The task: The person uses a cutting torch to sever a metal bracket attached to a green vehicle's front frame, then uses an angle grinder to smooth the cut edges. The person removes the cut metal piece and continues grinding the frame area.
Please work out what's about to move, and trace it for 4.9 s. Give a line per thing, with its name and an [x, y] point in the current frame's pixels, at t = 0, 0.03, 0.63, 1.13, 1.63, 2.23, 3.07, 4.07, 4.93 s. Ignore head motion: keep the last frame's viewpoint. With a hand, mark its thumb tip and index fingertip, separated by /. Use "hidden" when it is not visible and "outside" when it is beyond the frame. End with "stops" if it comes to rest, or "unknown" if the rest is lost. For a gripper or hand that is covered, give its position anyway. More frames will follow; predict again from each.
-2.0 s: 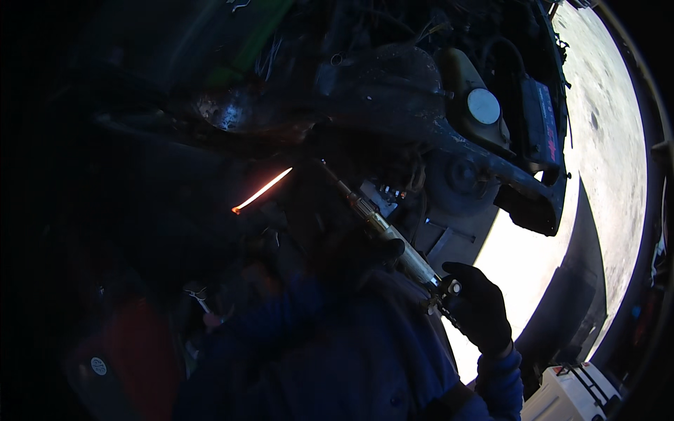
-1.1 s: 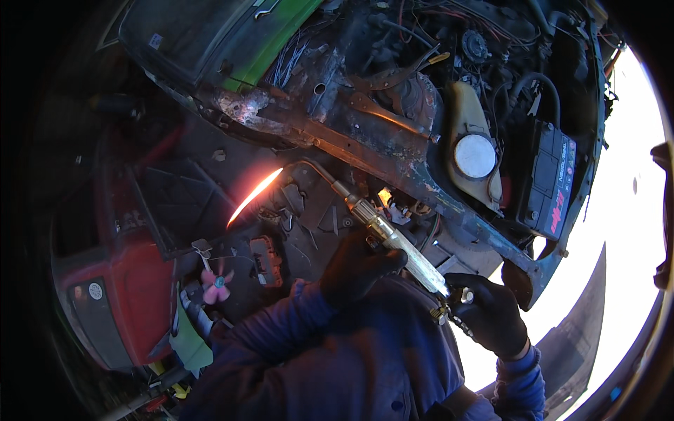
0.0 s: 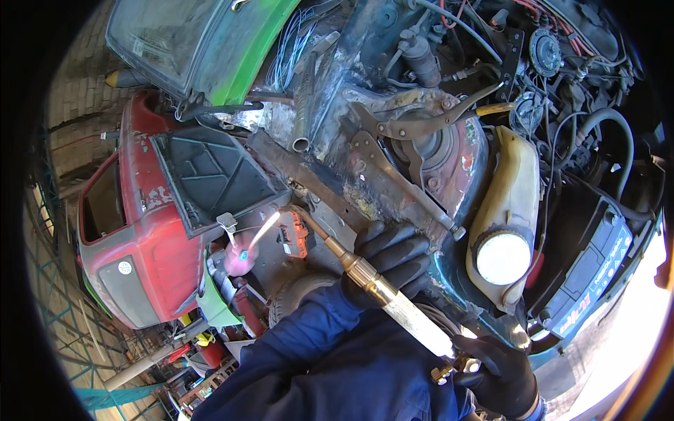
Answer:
brass gas cutting torch: [388, 298] [388, 297] [384, 291] [391, 285] [390, 289] [383, 287] [338, 275] [313, 299] [403, 285]
small dark lighter: hidden hidden hidden hidden hidden hidden hidden [306, 269] [353, 267]
left hand: [423, 274]/[424, 259] [422, 275]/[425, 260] [363, 227]/[389, 251] [363, 225]/[389, 248] [360, 226]/[394, 246] [386, 305]/[420, 297] [367, 288]/[374, 280] [308, 272]/[314, 260] [373, 274]/[380, 248]
right hand: [460, 377]/[460, 342] [462, 376]/[460, 341] [456, 373]/[460, 329] [459, 373]/[464, 333] [459, 371]/[461, 335] [452, 372]/[456, 333] [299, 363]/[338, 344] [297, 358]/[312, 348] [404, 376]/[422, 356]

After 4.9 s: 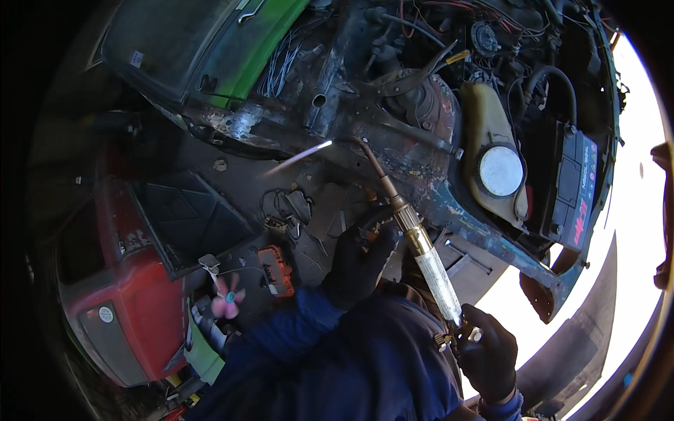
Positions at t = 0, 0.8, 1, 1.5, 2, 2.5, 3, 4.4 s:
brass gas cutting torch: [420, 244] [411, 217] [410, 213] [411, 211] [419, 203] stops
small dark lighter: [369, 235] [353, 211] [347, 215] [351, 208] stops
left hand: [391, 234]/[390, 211] [384, 203]/[386, 202] [378, 230]/[380, 187] [382, 205]/[388, 193] [381, 193]/[390, 202] [385, 192]/[394, 200] [384, 207]/[389, 204] [385, 194]/[394, 200]
right hand: [450, 344]/[462, 309] [482, 311]/[477, 272] [487, 307]/[480, 270] [486, 300]/[480, 266] [502, 277]/[488, 259] [505, 271]/[486, 258] [507, 267]/[486, 257] [516, 261]/[486, 257]

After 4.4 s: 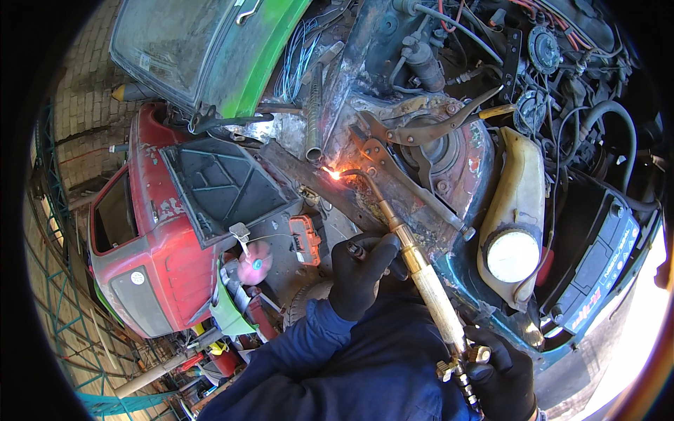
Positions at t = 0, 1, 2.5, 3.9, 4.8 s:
right hand: [476, 366]/[465, 335] [481, 366]/[464, 339] [483, 365]/[466, 341] [487, 361]/[467, 337] [488, 358]/[466, 334]

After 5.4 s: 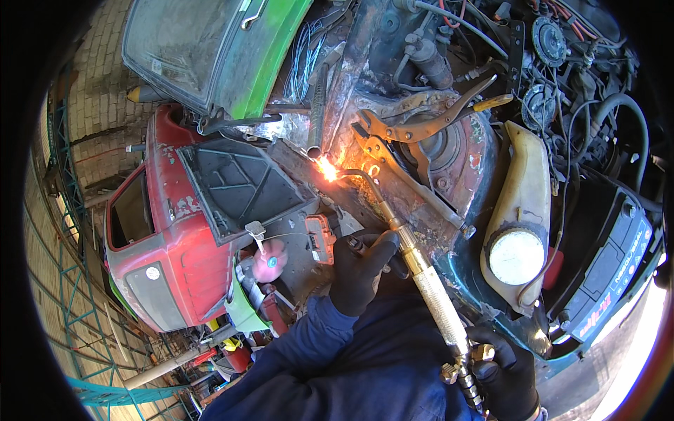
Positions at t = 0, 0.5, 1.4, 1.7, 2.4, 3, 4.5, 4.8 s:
small dark lighter: [357, 244] [357, 244] [357, 243] [355, 243] [355, 244] [358, 242] [367, 233] [370, 233]
right hand: [485, 362]/[466, 338] [480, 364]/[468, 338] [468, 367]/[465, 341] [470, 367]/[464, 340] [472, 363]/[464, 338] [479, 360]/[471, 336] [476, 362]/[476, 335] [466, 363]/[475, 336]

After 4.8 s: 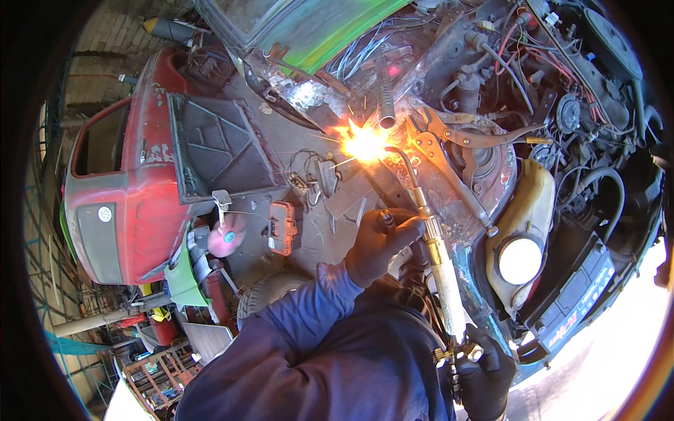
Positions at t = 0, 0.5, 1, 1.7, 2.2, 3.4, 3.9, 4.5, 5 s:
right hand: [460, 356]/[467, 332] [465, 355]/[465, 331] [464, 356]/[466, 328] [461, 360]/[465, 330] [461, 359]/[465, 329] [452, 359]/[459, 334] [449, 362]/[461, 333] [446, 364]/[453, 337] [444, 364]/[453, 340]

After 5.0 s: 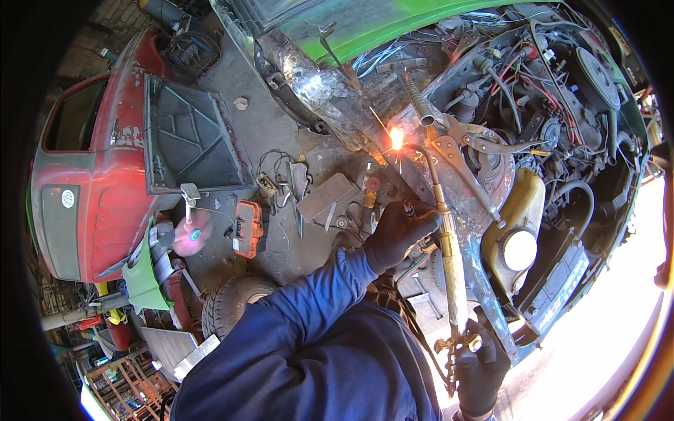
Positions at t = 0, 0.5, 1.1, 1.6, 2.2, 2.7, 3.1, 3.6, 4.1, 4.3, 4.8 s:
right hand: [465, 346]/[468, 324] [462, 345]/[467, 326] [463, 348]/[466, 327] [456, 347]/[461, 330] [456, 349]/[462, 328] [450, 348]/[461, 326] [453, 346]/[463, 326] [452, 345]/[461, 326] [456, 343]/[462, 325] stops

